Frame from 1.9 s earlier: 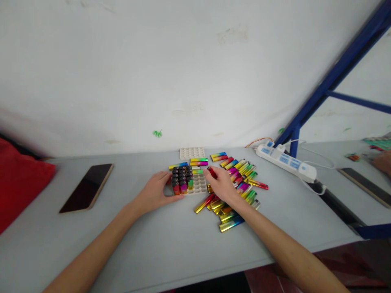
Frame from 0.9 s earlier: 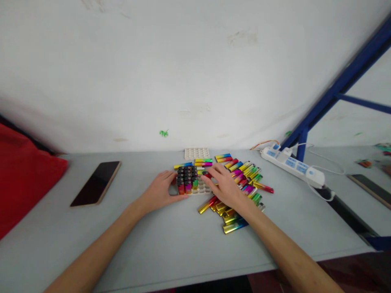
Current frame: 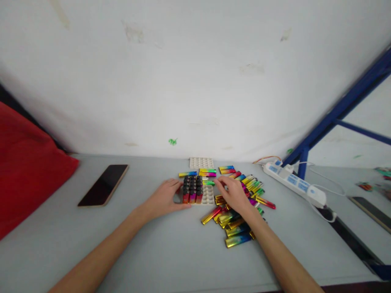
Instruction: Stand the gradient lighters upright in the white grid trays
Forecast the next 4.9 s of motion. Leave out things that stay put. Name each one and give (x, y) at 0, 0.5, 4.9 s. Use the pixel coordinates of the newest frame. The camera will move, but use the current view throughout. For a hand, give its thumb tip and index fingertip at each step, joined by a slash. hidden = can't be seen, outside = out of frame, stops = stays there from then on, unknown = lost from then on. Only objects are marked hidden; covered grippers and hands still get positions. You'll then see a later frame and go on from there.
magenta-gold gradient lighter: (208, 174) (209, 173) (203, 181)
green-gold gradient lighter: (207, 183) (207, 183) (218, 175)
right hand: (214, 181)/(215, 189) (211, 176)/(209, 173) (219, 167)/(216, 170)

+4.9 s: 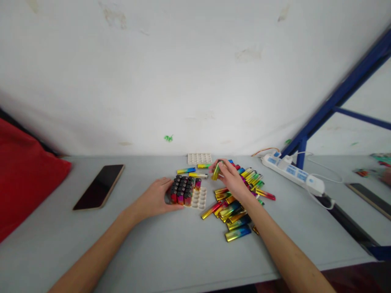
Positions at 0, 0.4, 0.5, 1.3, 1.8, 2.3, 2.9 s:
green-gold gradient lighter: (216, 170) (222, 167) (221, 167) (207, 179) (198, 180) stops
right hand: (218, 162)/(214, 165) (214, 163)/(216, 177) (214, 164)/(219, 178) (202, 178)/(207, 186) (197, 186)/(198, 188) stops

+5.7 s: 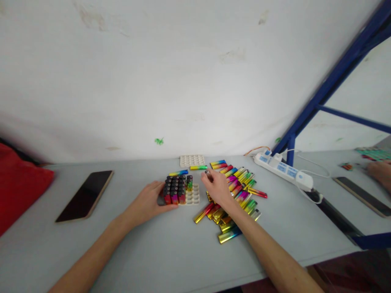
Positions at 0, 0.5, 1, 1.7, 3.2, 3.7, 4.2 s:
silver-gold gradient lighter: (209, 177) (209, 179) (200, 182) (191, 189) stops
blue-gold gradient lighter: hidden hidden hidden hidden (215, 161) (203, 184) (205, 184)
right hand: (201, 173)/(207, 182) (201, 178)/(207, 185) (195, 177)/(201, 185) (194, 188)/(198, 189) (214, 154)/(214, 159) (197, 170)/(201, 189) (201, 169)/(202, 189)

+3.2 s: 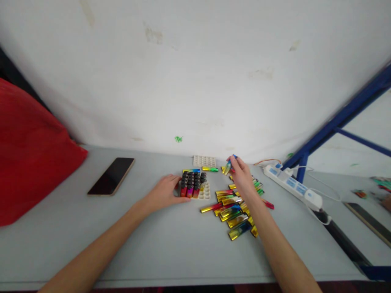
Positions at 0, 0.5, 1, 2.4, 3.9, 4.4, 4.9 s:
blue-gold gradient lighter: (230, 164) (216, 183) (217, 184) (203, 186) stops
blue-gold gradient lighter: hidden hidden hidden hidden (226, 169) (219, 181) (217, 179)
right hand: (230, 158)/(228, 163) (213, 170)/(213, 188) (215, 170)/(213, 188) (203, 190)/(212, 194) (218, 163)/(217, 173) (222, 166)/(216, 187) (219, 170)/(206, 182)

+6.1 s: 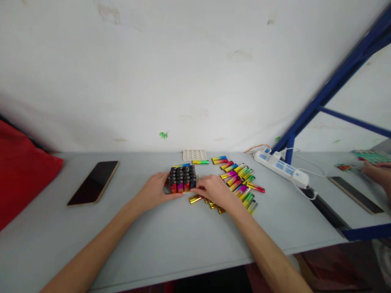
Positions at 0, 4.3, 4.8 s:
blue-gold gradient lighter: (193, 184) (183, 188) (183, 188)
blue-gold gradient lighter: (182, 165) hidden (202, 168)

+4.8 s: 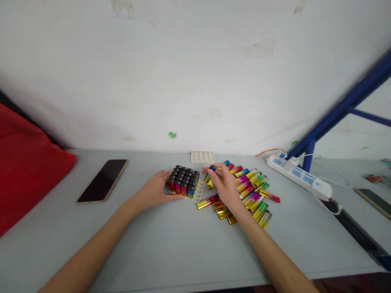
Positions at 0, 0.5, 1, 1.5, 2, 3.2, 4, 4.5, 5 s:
blue-gold gradient lighter: (211, 171) (206, 176) (203, 177) stops
green-gold gradient lighter: (208, 181) (208, 181) (208, 181) (209, 181) (209, 182) hidden (216, 177) (209, 180) (201, 187)
right hand: (207, 171)/(209, 171) (202, 179)/(204, 178) (199, 180)/(199, 178) (199, 179)/(199, 177) (202, 185)/(200, 179) unknown

